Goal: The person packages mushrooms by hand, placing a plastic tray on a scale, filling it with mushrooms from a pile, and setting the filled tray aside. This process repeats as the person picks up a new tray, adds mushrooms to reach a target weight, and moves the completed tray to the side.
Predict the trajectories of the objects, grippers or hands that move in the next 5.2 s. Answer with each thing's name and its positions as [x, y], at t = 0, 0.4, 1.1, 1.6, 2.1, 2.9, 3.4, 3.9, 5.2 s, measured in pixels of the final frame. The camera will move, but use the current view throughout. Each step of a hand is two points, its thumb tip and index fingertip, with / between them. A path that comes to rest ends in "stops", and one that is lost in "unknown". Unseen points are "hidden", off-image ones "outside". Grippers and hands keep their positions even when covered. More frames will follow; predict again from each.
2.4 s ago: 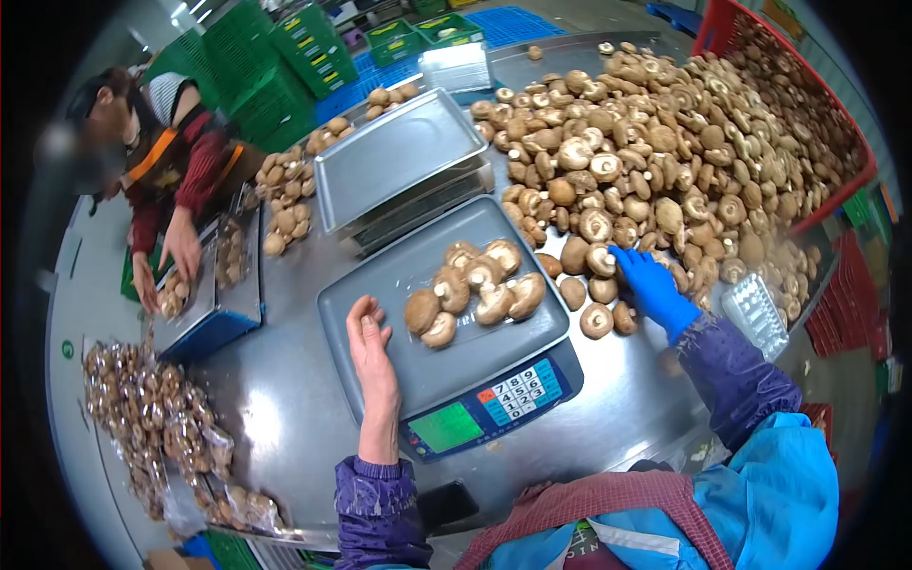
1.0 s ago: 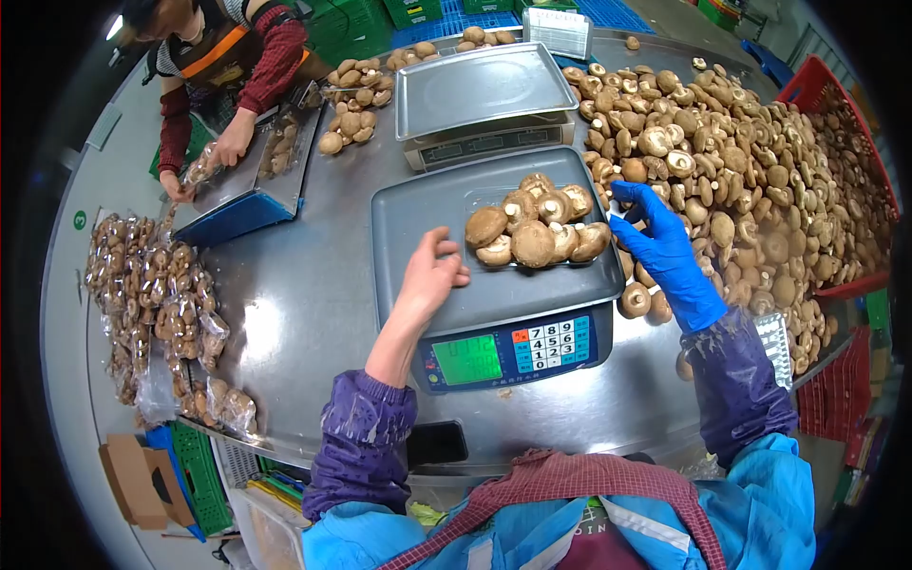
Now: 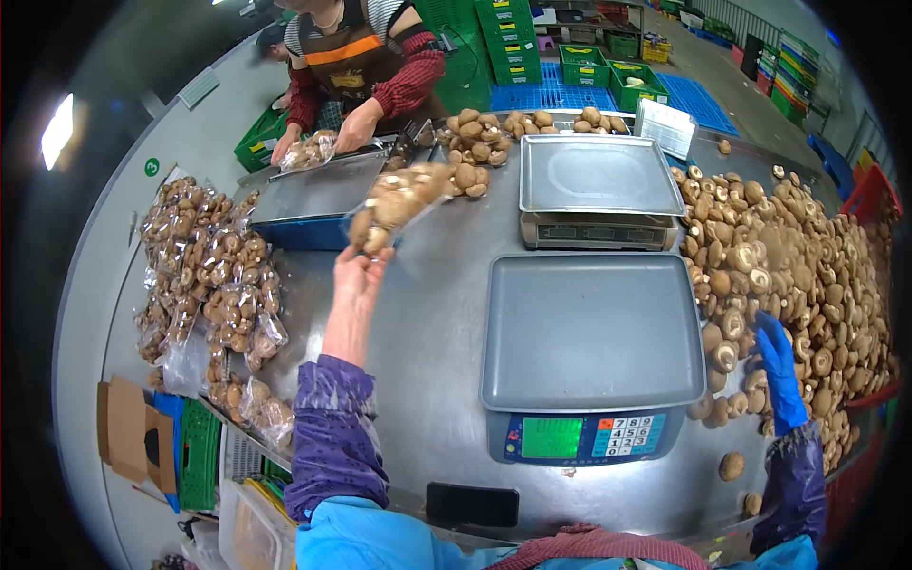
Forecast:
clear plastic tray for mushrooms: [399, 205] [342, 202] [398, 207] [398, 207] [398, 207] hidden hidden hidden hidden
clear plastic tray for mushrooms: [797, 459] [797, 459] [799, 459] [801, 461] [804, 460] [804, 460] [804, 460] [805, 460] [756, 363]
round brown mushroom: [390, 209] [343, 198] hidden hidden hidden hidden hidden hidden hidden
left hand: [370, 261]/[361, 242] [333, 234]/[331, 228] [428, 245]/[424, 231] [596, 324]/[585, 295] [678, 381]/[668, 359] unknown
right hand: [761, 336]/[759, 318] [805, 431]/[814, 417] [785, 486]/[785, 486] [785, 484]/[783, 483] [790, 488]/[790, 488] [791, 487]/[790, 487] [790, 488]/[790, 488] [792, 485]/[794, 481] [804, 346]/[811, 328]

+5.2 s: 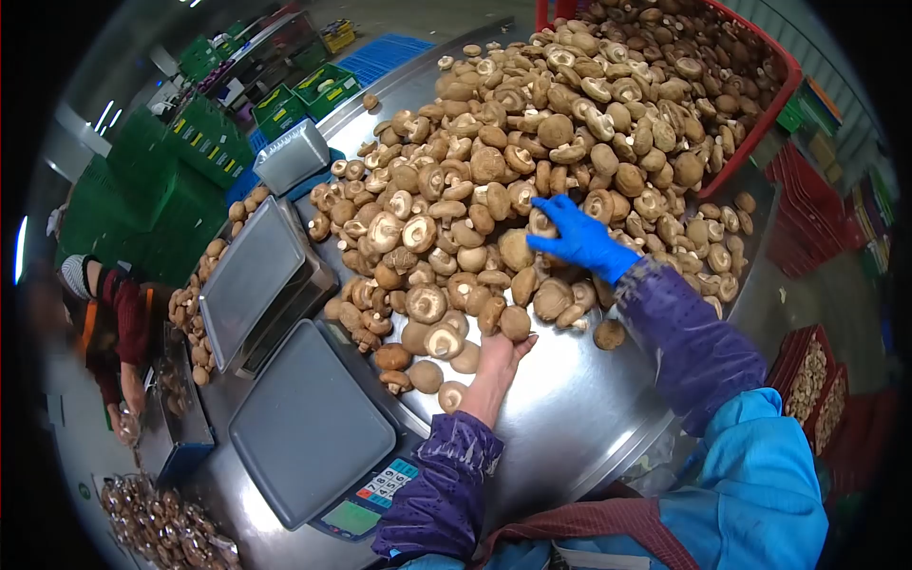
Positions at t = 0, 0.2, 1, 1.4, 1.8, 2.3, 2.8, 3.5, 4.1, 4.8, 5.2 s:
clear plastic tray for mushrooms: [510, 292] [497, 320] [409, 431] [317, 443] [306, 441] [302, 427] [302, 427] [291, 419] [239, 431] [230, 448] [231, 452]
brown mushroom with pale underside: hidden hidden [529, 363] [436, 431] [333, 473] [321, 452] [320, 450] [326, 419] [254, 417] hidden hidden
left hand: [520, 323]/[516, 315] [527, 359]/[514, 340] [361, 473]/[362, 441] [275, 479]/[281, 458] [280, 488]/[267, 466] [281, 471]/[267, 454] [250, 483]/[235, 464] [280, 454]/[272, 432] [245, 483]/[233, 461] [245, 476]/[240, 472] [244, 495]/[239, 489]
right hand: [536, 240]/[539, 206] [522, 303]/[519, 271] [539, 354]/[519, 334] [423, 438]/[419, 410] [338, 488]/[314, 462] [336, 454]/[299, 436] [360, 442]/[329, 418] [318, 436]/[299, 385] [255, 453]/[241, 408] [573, 349]/[582, 323] [488, 319]/[487, 289]

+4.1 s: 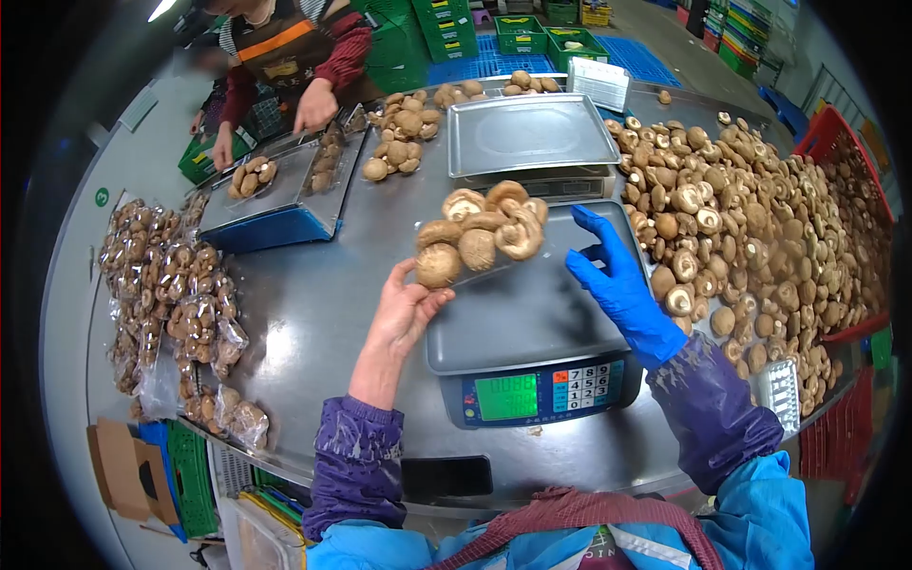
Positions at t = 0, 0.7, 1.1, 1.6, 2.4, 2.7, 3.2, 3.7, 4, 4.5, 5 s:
clear plastic tray for mushrooms: [482, 235] [364, 251] [368, 255] [368, 255] [368, 255] [368, 255] [368, 255] [368, 255] [368, 255] [368, 255] hidden
clear plastic tray for mushrooms: [778, 396] [778, 396] [778, 396] [778, 396] [778, 396] [778, 396] [779, 400] [785, 386] [687, 397] [685, 317] [699, 283]
reddish brown mushroom: hidden hidden [713, 283] [713, 294] [749, 437] [758, 479] hidden hidden hidden hidden hidden
left hand: [426, 290]/[418, 259] [350, 289]/[345, 282] [341, 306]/[336, 297] [376, 290]/[369, 273] [553, 291]/[540, 258] [632, 319]/[621, 287] [623, 380]/[625, 357] [645, 408]/[649, 392] [670, 420]/[662, 411] [668, 344]/[660, 336] [697, 306]/[692, 299]
right hand: [572, 262]/[581, 214] [756, 361]/[761, 350] [726, 305]/[732, 288] [714, 311]/[719, 287] [761, 431]/[755, 417] [768, 459]/[770, 448] [770, 424]/[770, 423] [778, 411]/[781, 409] [714, 434]/[713, 426] [718, 347]/[718, 345] [735, 225]/[735, 213]

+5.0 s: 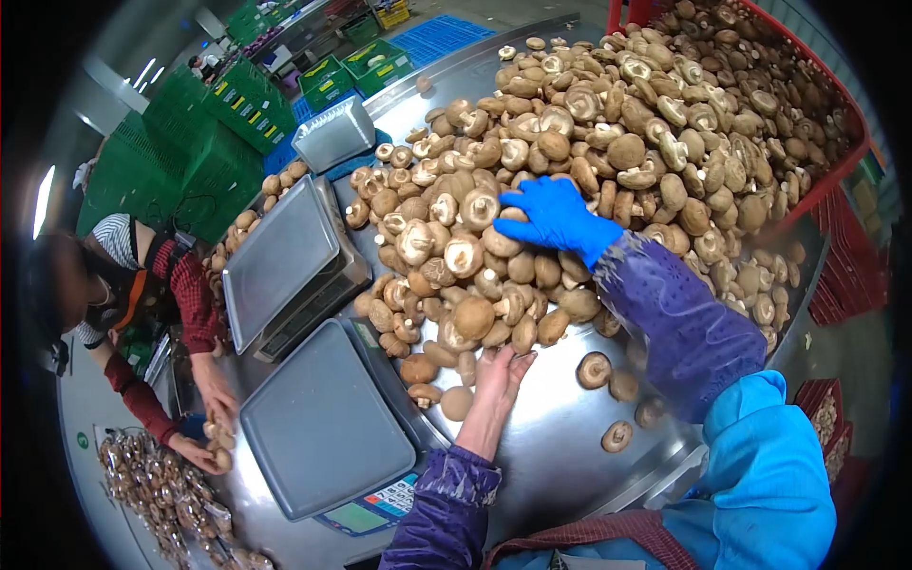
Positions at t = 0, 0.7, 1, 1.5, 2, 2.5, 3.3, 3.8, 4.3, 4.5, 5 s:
clear plastic tray for mushrooms: [510, 311] [532, 419] [481, 436] [332, 438] [335, 433] [335, 433] [335, 433] [335, 433] [335, 433] [335, 433] [338, 445]
large brown mushroom: hidden hidden hidden hidden [463, 351] [313, 453] stops
round tan mushroom: hidden hidden hidden hidden hidden hidden hidden hidden [457, 455] [459, 454] [255, 467]
left hand: [514, 345]/[511, 333] [514, 481]/[498, 438] [440, 505]/[422, 455] [303, 491]/[288, 459] [285, 497]/[269, 471] [321, 474]/[288, 443] [254, 493]/[244, 471] [277, 478]/[263, 455] [301, 479]/[287, 449] [304, 482]/[288, 452] [307, 489]/[294, 466]
right hand: [501, 230]/[506, 202] [591, 339]/[583, 320] [610, 353]/[591, 349] [505, 394]/[503, 366] [466, 369]/[452, 332] [314, 458]/[299, 419] [361, 431]/[360, 399] [334, 431]/[335, 406] [456, 467]/[454, 437] [462, 460]/[451, 436] [261, 487]/[245, 442]

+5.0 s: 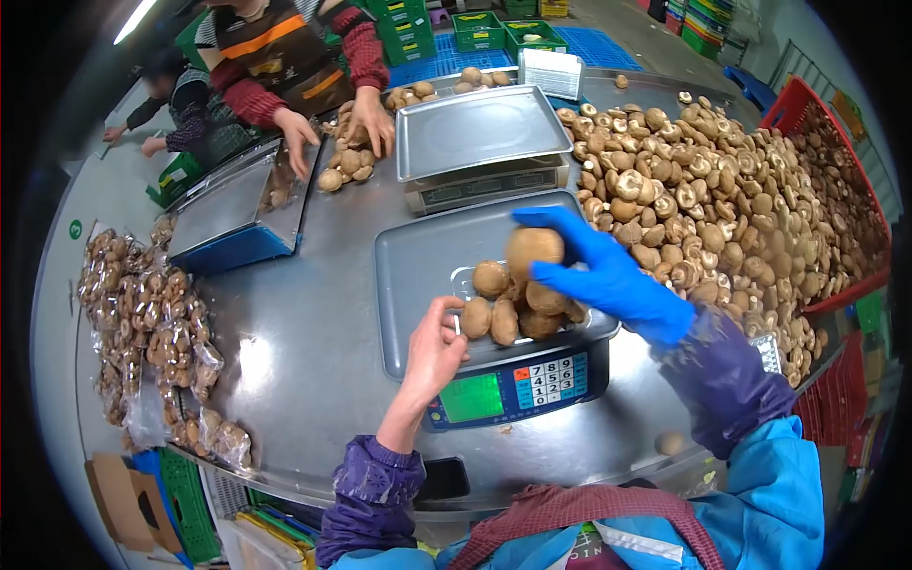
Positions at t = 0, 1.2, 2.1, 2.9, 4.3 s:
clear plastic tray for mushrooms: [519, 302] [448, 256] [327, 271] stops
clear plastic tray for mushrooms: [764, 355] [764, 355] [764, 355] [765, 376] [715, 272]
large brown mushroom: [547, 295] [468, 249] hidden hidden hidden
round tan mushroom: [534, 251] [417, 237] hidden hidden hidden
left hand: [460, 339]/[461, 306] [391, 303]/[380, 270] [308, 329]/[300, 326] [349, 300]/[341, 278] [685, 302]/[683, 293]
right hand: [539, 274]/[527, 222] [562, 242]/[543, 237] [764, 394]/[765, 386] [749, 396]/[750, 397] [755, 298]/[754, 291]

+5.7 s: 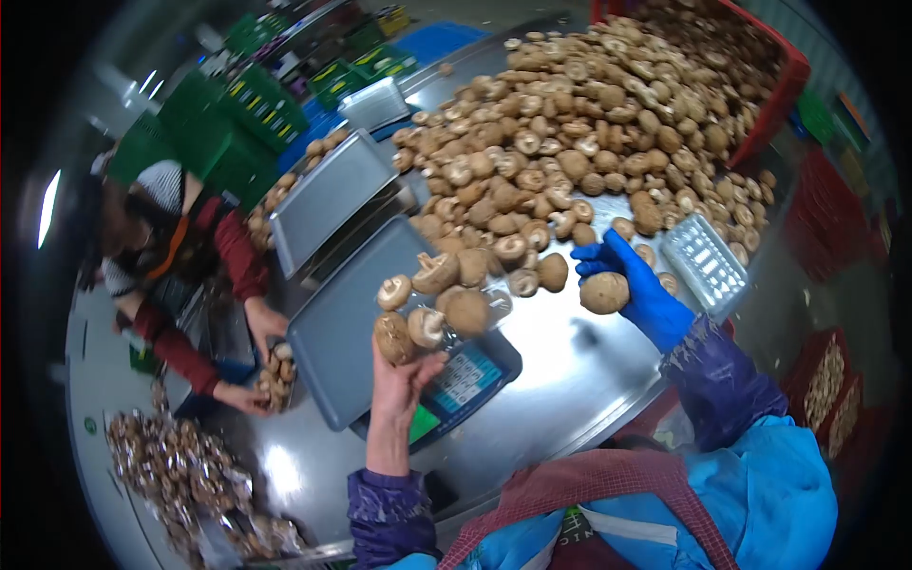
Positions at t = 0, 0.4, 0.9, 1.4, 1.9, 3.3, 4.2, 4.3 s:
clear plastic tray for mushrooms: [442, 302] [371, 329] [372, 330] [372, 330] [372, 330] [372, 330] [262, 336] [229, 347]
round tan mushroom: [604, 292] [551, 321] [557, 301] [569, 342] [587, 325] stops
small brown mushroom: hidden hidden hidden hidden [589, 229] [415, 311] [282, 305] [236, 314]
left hand: [423, 358]/[398, 322] [361, 389]/[335, 356] [318, 391]/[303, 372] [330, 389]/[314, 370] [349, 386]/[330, 364] [328, 395]/[310, 373] [274, 383]/[258, 362] [247, 387]/[230, 371]
right hand: [610, 229]/[579, 248] [537, 307]/[528, 309] [534, 282]/[527, 292] [549, 339]/[550, 330] [574, 246]/[584, 214] [499, 248]/[496, 226] [345, 316]/[338, 274] [372, 300]/[363, 256]

